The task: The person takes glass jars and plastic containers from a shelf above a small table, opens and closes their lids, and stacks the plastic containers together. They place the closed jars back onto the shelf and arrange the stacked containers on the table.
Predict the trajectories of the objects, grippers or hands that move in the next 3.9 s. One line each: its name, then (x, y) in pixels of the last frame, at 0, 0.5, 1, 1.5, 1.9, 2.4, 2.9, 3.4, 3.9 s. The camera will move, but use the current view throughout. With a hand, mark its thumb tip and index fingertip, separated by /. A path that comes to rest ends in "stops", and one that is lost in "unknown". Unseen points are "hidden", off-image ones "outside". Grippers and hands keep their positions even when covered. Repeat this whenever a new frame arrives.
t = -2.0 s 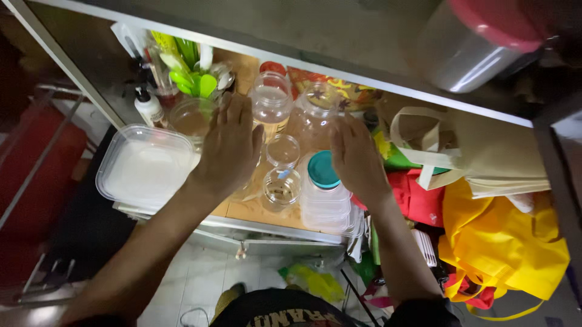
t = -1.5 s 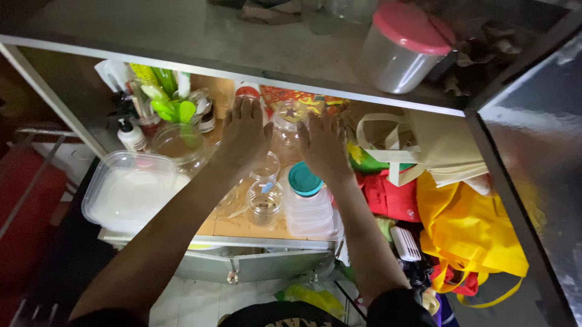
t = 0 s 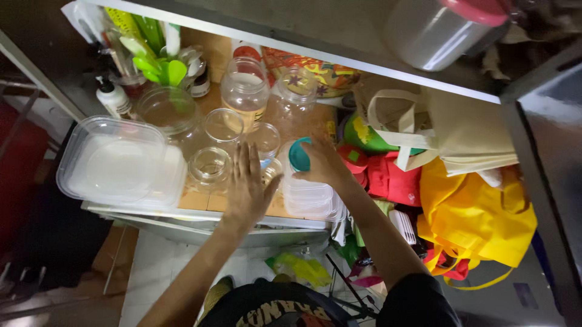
teal round lid: (303, 154) (300, 147) (252, 163) (248, 165) stops
wide clear jar: (270, 174) (270, 174) (250, 180) (248, 182) (248, 186) (248, 185) (249, 186) (251, 188) (247, 184)
left hand: (282, 176)/(251, 143) (279, 195)/(240, 162) (271, 203)/(240, 169) (274, 198)/(240, 167) (276, 202)/(243, 168) (278, 202)/(243, 168) (277, 200)/(241, 170) (276, 201)/(243, 170) (274, 201)/(249, 169)
right hand: (297, 178)/(303, 144) (296, 167)/(302, 133) (260, 195)/(254, 148) (258, 200)/(248, 150) (263, 203)/(240, 162) (262, 203)/(241, 160) (265, 204)/(238, 164) (262, 200)/(238, 169) (245, 189)/(256, 155)

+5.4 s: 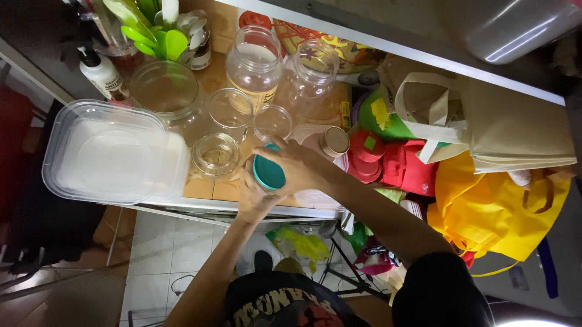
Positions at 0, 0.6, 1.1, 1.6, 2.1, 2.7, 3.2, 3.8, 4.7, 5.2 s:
teal round lid: (270, 168) (270, 169) (272, 169) (270, 167) (273, 171) (274, 177) outside hidden outside hidden
wide clear jar: (265, 182) (265, 182) (266, 183) (264, 181) (271, 183) (274, 213) (144, 76) outside outside outside
left hand: (290, 191)/(254, 155) (291, 190)/(252, 157) (288, 190)/(256, 158) (281, 185)/(260, 158) (275, 195)/(245, 162) (290, 228)/(217, 165) (239, 131)/outside outside outside outside
right hand: (272, 200)/(254, 149) (275, 201)/(252, 153) (273, 203)/(260, 146) (260, 190)/(276, 138) (261, 197)/(287, 154) (252, 236)/(309, 146) (154, 110)/outside unknown

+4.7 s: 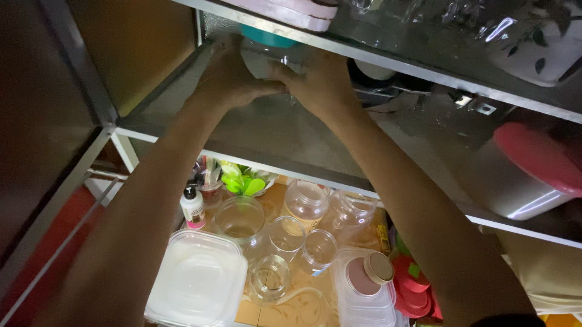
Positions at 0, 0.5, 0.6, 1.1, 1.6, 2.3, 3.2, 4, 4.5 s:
wide clear jar: (269, 67) (266, 58) (265, 59) (278, 76) hidden hidden hidden hidden hidden
small glass jar: (269, 278) (269, 278) (269, 278) (269, 278) (269, 278) (270, 285) (301, 303) (320, 308) (315, 308)
tan round lid: (378, 268) (378, 268) (378, 268) (378, 268) (378, 268) (378, 268) (378, 268) (378, 281) (342, 301)
left hand: (283, 95)/(242, 37) (280, 77)/(243, 29) (281, 77)/(250, 24) (257, 114)/(221, 72) (272, 237)/(236, 195) (275, 321)/(253, 293) (308, 325)/(287, 290) outside/(308, 291) outside/(308, 289)
right hand: (268, 64)/(283, 39) (275, 57)/(291, 38) (271, 53)/(286, 28) (286, 107)/(309, 79) (273, 250)/(294, 209) (259, 303)/(280, 263) (297, 317)/(312, 286) (368, 290)/(376, 273) (336, 319)/(338, 276)

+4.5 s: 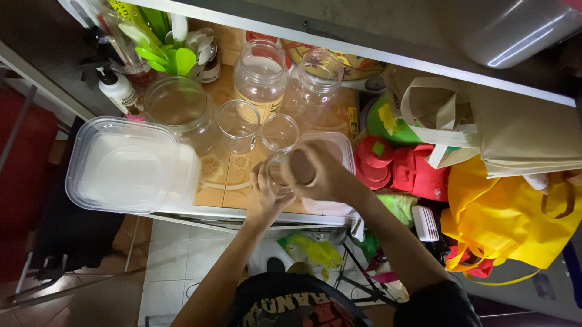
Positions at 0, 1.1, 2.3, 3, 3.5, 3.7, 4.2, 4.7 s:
tan round lid: (300, 168) (281, 175) (281, 177) (281, 176) (285, 176) (284, 174) (282, 175) (278, 175)
right hand: (291, 184)/(294, 144) (281, 195)/(263, 167) (289, 199)/(263, 173) (278, 197)/(263, 166) (278, 193)/(267, 156) (276, 193)/(270, 152) (274, 185)/(274, 148) (265, 185)/(277, 152)

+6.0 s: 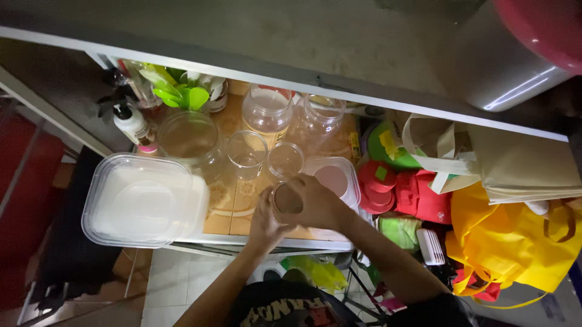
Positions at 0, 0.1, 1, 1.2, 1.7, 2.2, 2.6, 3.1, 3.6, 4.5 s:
small glass jar: (286, 206) (286, 208) (284, 209) (283, 205) (283, 205) (282, 207) (283, 205) (281, 218) (248, 223) outside
tan round lid: (288, 199) (288, 202) (287, 203) (284, 196) (284, 196) (285, 200) (284, 198) (281, 205) (240, 186) outside
left hand: (297, 224)/(274, 188) (297, 225)/(274, 188) (297, 224)/(271, 188) (297, 221)/(274, 192) (298, 224)/(276, 189) (297, 226)/(270, 186) (289, 225)/(265, 184) (276, 230)/(247, 192) (257, 243)/(173, 178) outside
right hand: (279, 216)/(283, 180) (279, 222)/(273, 183) (281, 224)/(275, 184) (273, 210)/(295, 185) (272, 214)/(291, 178) (280, 223)/(285, 178) (277, 227)/(290, 182) (271, 246)/(288, 192) (235, 270)/(252, 167) outside

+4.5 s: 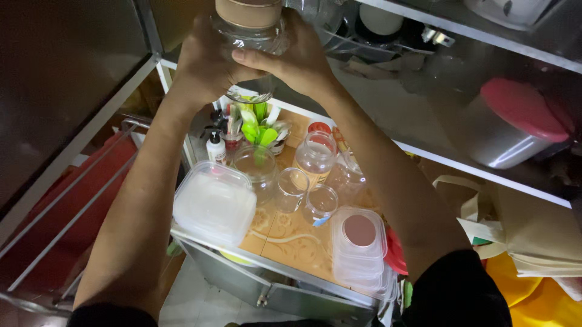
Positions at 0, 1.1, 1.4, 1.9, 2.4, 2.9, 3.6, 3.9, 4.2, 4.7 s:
small glass jar: (249, 55) (239, 2) outside (243, 6) hidden hidden hidden hidden hidden hidden
clear round plastic container: (292, 187) (292, 187) (292, 187) (292, 187) (292, 187) (292, 187) (292, 187) (292, 193) (294, 205) (304, 231)
left hand: (268, 72)/(233, 22) (236, 18)/outside (247, 18)/outside (256, 14)/outside (255, 48)/(238, 25) (279, 135)/(254, 88) (299, 208)/(280, 175) (298, 219)/(280, 187) (295, 236)/(280, 200) (308, 262)/(285, 218)
right hand: (240, 59)/(259, 11) (235, 11)/outside (249, 14)/outside (249, 36)/(249, 7) (259, 54)/(263, 25) (281, 157)/(287, 135) (294, 210)/(294, 196) (293, 213)/(292, 205) (298, 226)/(296, 218) (310, 254)/(303, 241)

